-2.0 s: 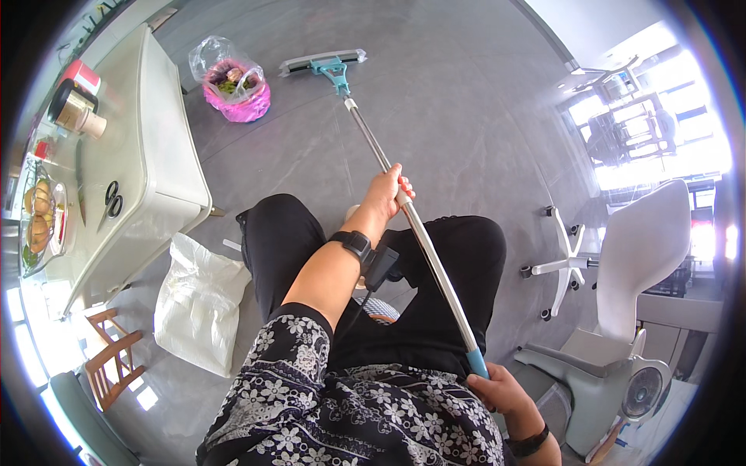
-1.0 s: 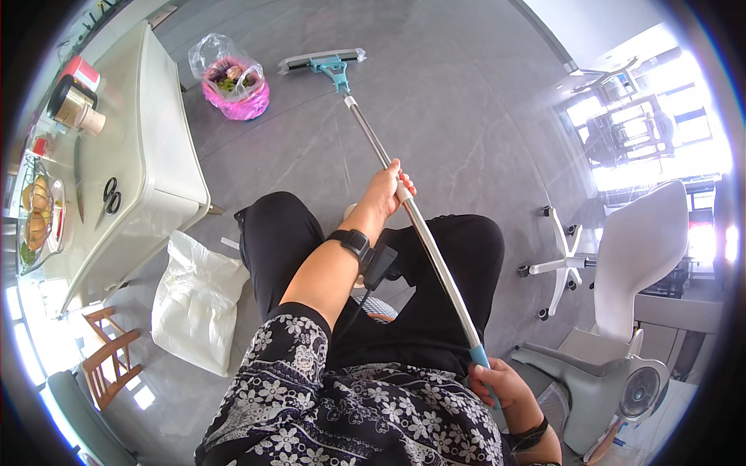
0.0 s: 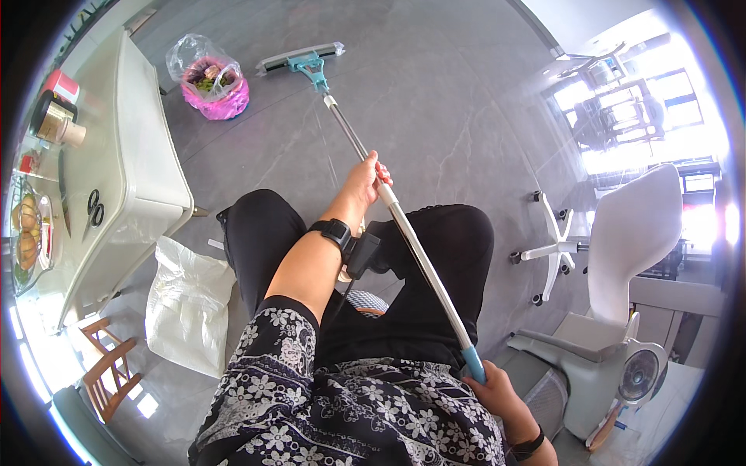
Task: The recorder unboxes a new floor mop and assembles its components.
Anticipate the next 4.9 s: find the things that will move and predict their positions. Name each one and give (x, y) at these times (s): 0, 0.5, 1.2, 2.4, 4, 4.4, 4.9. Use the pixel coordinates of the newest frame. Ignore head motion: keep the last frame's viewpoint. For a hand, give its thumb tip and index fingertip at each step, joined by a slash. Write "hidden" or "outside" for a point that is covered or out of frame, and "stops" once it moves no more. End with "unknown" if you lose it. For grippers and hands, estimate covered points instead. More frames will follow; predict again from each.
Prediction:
left hand: (374, 147)/(376, 161) (371, 144)/(373, 158) (374, 146)/(382, 155) (365, 145)/(375, 156) (367, 137)/(371, 150) (355, 131)/(362, 149) (347, 128)/(361, 140)
right hand: (465, 376)/(479, 370) (474, 376)/(474, 384) (476, 368)/(492, 363) (482, 360)/(466, 377) (477, 374)/(477, 380) (473, 361)/(463, 382) (495, 344)/(465, 377)

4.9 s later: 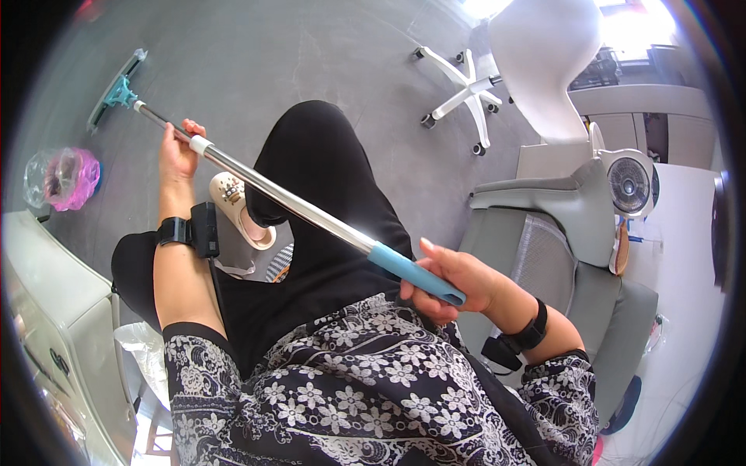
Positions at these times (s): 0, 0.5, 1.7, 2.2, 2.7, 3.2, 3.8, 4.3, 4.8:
sponge mop with steel pole and blue fittings: (200, 146) (200, 145) (195, 150) (197, 146) (195, 147) (198, 148) (202, 155) (201, 154) (319, 107)
left hand: (169, 120)/(185, 121) (172, 122)/(185, 121) (169, 118)/(177, 129) (166, 122)/(181, 120) (167, 124)/(184, 120) (171, 123)/(185, 124) (180, 120)/(190, 127) (182, 119)/(190, 126) (289, 91)/(307, 96)
right hand: (425, 238)/(410, 294) (433, 230)/(401, 265) (408, 252)/(412, 301) (424, 232)/(386, 291) (406, 274)/(392, 294) (397, 282)/(402, 288) (394, 289)/(419, 273) (393, 287)/(404, 283) (517, 172)/(528, 145)

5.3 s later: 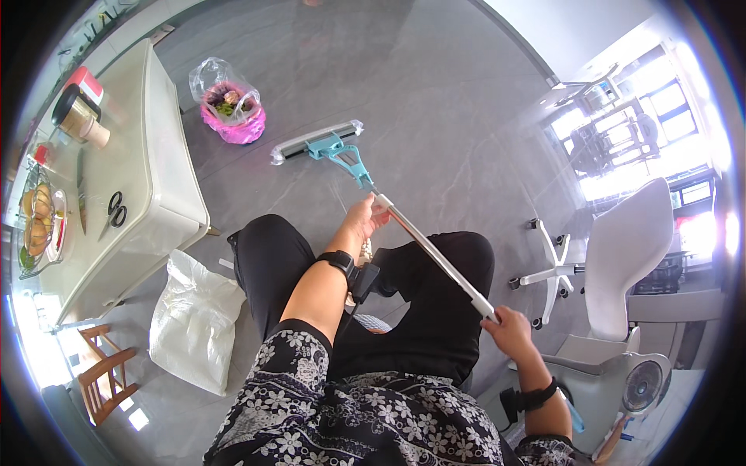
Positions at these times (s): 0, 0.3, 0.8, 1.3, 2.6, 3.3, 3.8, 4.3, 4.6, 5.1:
sponge mop with steel pole and blue fittings: (428, 247) (441, 256) (443, 244) (439, 229) (396, 216) (405, 219) (420, 207) (431, 223) (424, 207) (419, 201)
left hand: (376, 190)/(387, 200) (379, 176)/(398, 190) (430, 198)/(431, 188) (444, 209)/(443, 189) (355, 108)/(307, 120) (409, 129)/(379, 141) (471, 232)/(463, 199) (473, 188)/(453, 185) (446, 134)/(420, 125) (368, 88)/(352, 97)
right hand: (485, 320)/(499, 320) (492, 347)/(505, 349) (487, 345)/(496, 347) (473, 331)/(480, 329) (464, 293)/(474, 295) (462, 308)/(467, 308) (461, 307)/(461, 309) (463, 305)/(466, 306) (461, 304)/(464, 307) (467, 301)/(476, 303)

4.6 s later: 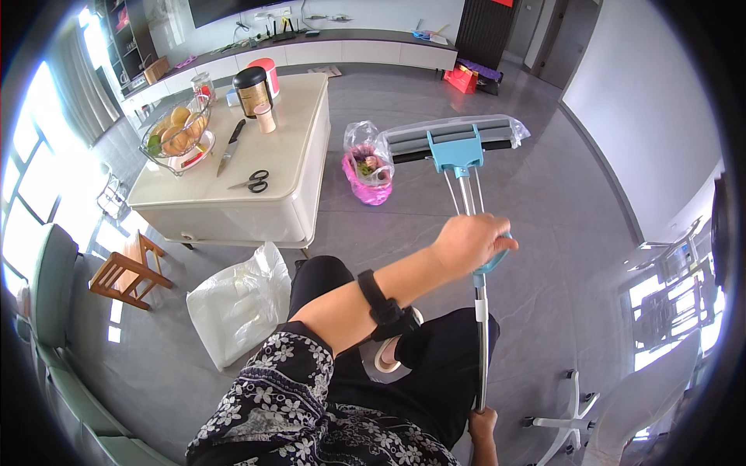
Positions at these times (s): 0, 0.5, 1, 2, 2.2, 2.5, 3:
sponge mop with steel pole and blue fittings: (480, 305) (479, 309) (478, 306) (454, 236) (452, 232) (459, 233) (454, 217)
left hand: (512, 242)/(498, 232) (474, 196)/(461, 199) (367, 141)/(385, 147) (281, 219)/(293, 177) (275, 224)/(286, 182) (248, 208)/(309, 208) (327, 256)/(336, 233)
right hand: (472, 410)/(473, 414) (479, 409)/(485, 415) (486, 401)/(494, 405) (466, 254)/(477, 251) (454, 243)/(464, 245) (480, 239)/(488, 239) (480, 217)/(493, 215)

